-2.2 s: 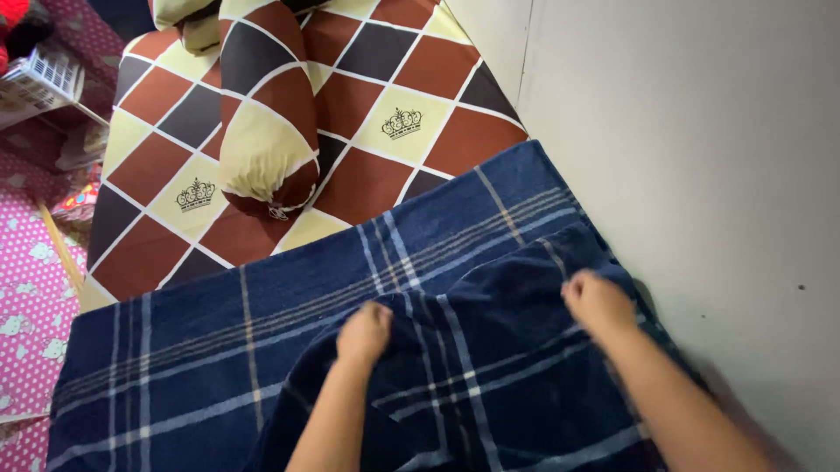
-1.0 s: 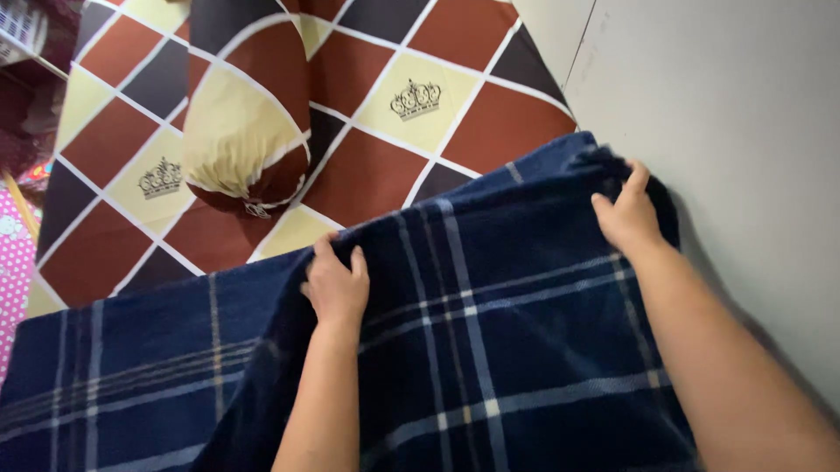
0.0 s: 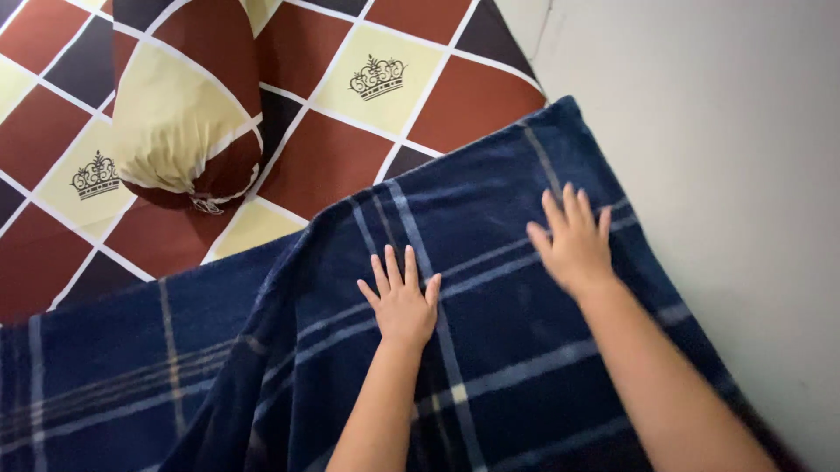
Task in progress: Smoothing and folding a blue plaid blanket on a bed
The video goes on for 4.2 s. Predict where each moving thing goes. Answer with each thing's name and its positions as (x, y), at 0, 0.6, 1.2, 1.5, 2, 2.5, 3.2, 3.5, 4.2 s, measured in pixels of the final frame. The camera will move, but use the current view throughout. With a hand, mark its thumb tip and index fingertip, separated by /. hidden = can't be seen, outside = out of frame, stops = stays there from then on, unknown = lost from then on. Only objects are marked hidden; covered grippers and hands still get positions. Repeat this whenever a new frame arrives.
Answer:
blue plaid blanket: (394, 380) (423, 423) (424, 458) (425, 464) outside (349, 387) (349, 387) (349, 387) (352, 399)
left hand: (438, 278)/(409, 251) (586, 470)/(557, 410) outside outside outside/(596, 471) outside outside outside outside
right hand: (531, 228)/(545, 194) (651, 429)/(663, 390) (728, 461)/outside outside outside/(684, 436) outside/(694, 434) outside outside outside

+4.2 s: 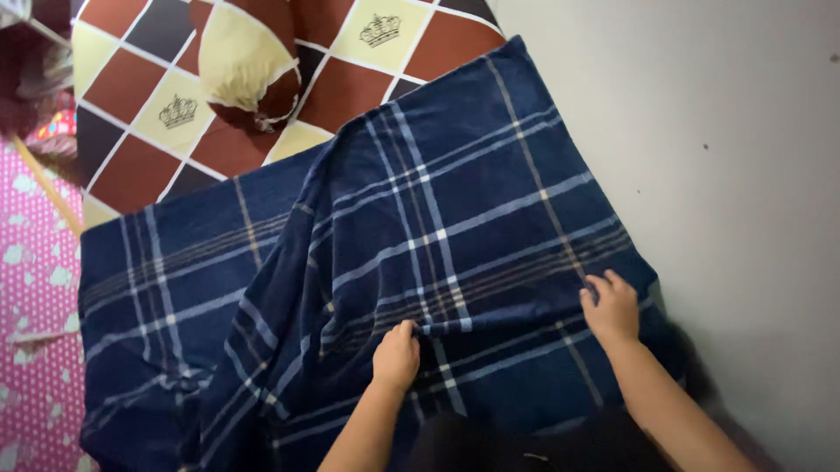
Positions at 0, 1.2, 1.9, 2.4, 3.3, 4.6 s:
blue plaid blanket: (374, 295) (380, 264) (396, 274) (417, 297) (419, 310) (386, 254)
left hand: (412, 339)/(413, 331) (422, 363)/(433, 353) (470, 414)/(476, 408) (495, 465)/(501, 458) (390, 299)/(387, 288) (270, 155)/(247, 136)
right hand: (584, 288)/(589, 275) (634, 271)/(635, 271) (667, 309)/(668, 278) (677, 370)/(698, 349) (611, 283)/(617, 274) (498, 117)/(517, 80)

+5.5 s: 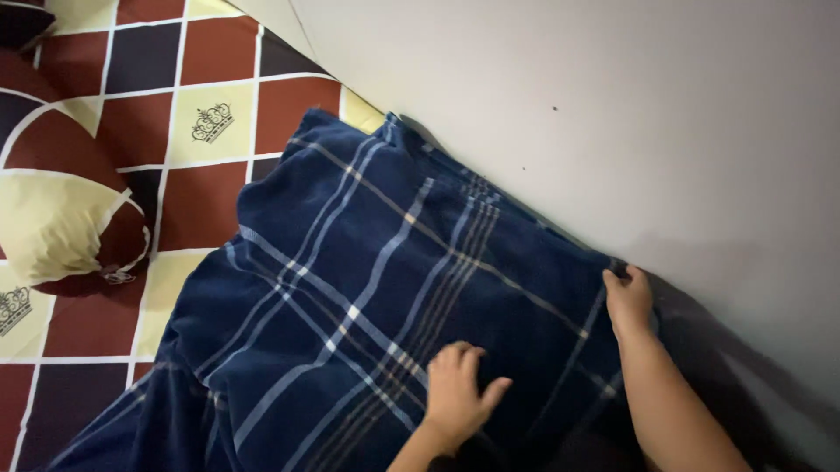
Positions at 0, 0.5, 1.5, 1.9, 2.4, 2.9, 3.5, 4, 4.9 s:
blue plaid blanket: (367, 347) (366, 366) (394, 376) (394, 370) (414, 316) (433, 272) (441, 253) (435, 256) (422, 337)
left hand: (508, 383)/(483, 353) (541, 435)/(538, 415) outside/(611, 465) (610, 455)/(590, 452) (483, 218)/(476, 196) (427, 128)/(423, 134) (412, 127)/(402, 113) (404, 122)/(408, 118) (559, 437)/(542, 389)
right hand: (607, 270)/(622, 268) (647, 291)/(657, 298) (699, 327)/(710, 332) (626, 311)/(640, 288) (544, 261)/(549, 232) (558, 201)/(565, 200) (530, 199)/(532, 182) (528, 206)/(529, 183) (648, 306)/(659, 307)

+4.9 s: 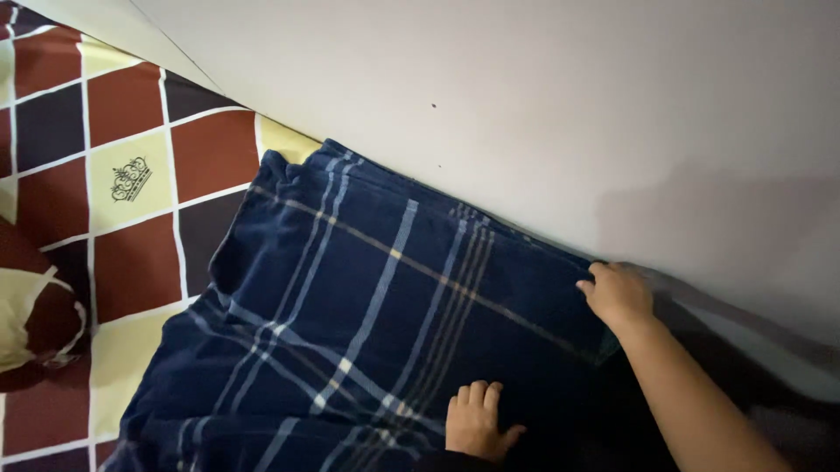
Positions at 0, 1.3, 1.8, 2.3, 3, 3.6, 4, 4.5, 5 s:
blue plaid blanket: (374, 361) (370, 315) (372, 293) (373, 294) (355, 298) (338, 277) (350, 281) (402, 305) (424, 336)
left hand: (521, 430)/(497, 385) (371, 174)/(366, 170) (358, 148)/(351, 134) (402, 170)/(375, 153) (317, 189)/(303, 172) (301, 209)/(290, 203) (365, 199)/(344, 173) (494, 226)/(479, 196) (602, 276)/(588, 241)
right hand: (580, 280)/(593, 278) (596, 268)/(610, 270) (603, 263)/(621, 281) (498, 240)/(499, 218) (353, 168)/(362, 152) (329, 158)/(329, 116) (374, 208)/(377, 179) (576, 250)/(588, 231) (671, 283)/(681, 296)

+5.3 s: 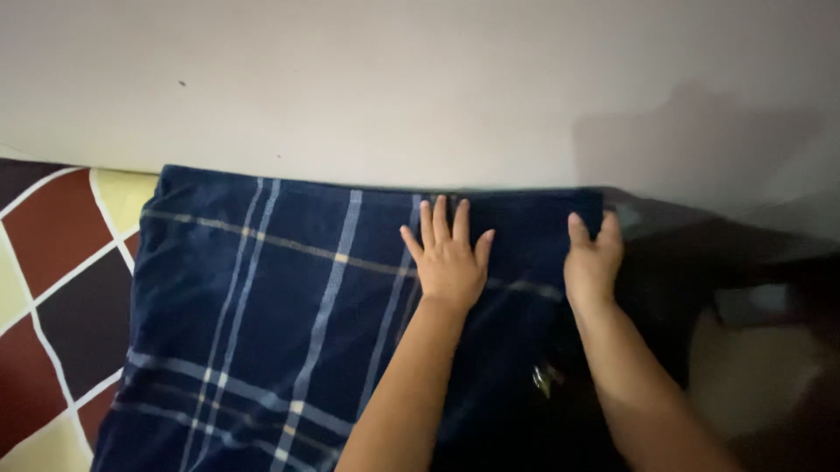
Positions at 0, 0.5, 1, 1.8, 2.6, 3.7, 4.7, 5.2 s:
blue plaid blanket: (328, 367) (316, 372) (312, 380) (278, 351) (361, 349) stops
left hand: (492, 234)/(462, 202) (456, 226)/(448, 204) (464, 220)/(448, 207) (248, 215)/(220, 198) (308, 263)/(266, 239) outside outside outside
right hand: (573, 210)/(595, 205) (540, 227)/(556, 225) (512, 223)/(524, 204) (290, 252)/(287, 211) (308, 237)/(299, 196) (403, 392)/(398, 326) outside outside

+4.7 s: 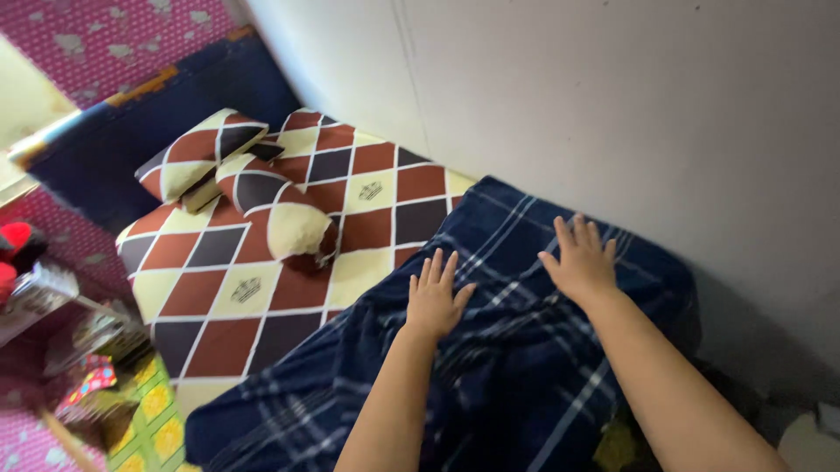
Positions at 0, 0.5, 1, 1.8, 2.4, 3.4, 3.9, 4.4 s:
blue plaid blanket: (459, 347) (459, 347) (459, 347) (459, 347) (459, 347) (459, 347) (459, 347) outside
left hand: (473, 288)/(455, 255) (425, 392)/(406, 350) (353, 455)/(334, 402) outside outside outside outside outside
right hand: (544, 255)/(559, 221) (502, 344)/(524, 304) (426, 423)/(443, 369) outside outside outside outside outside

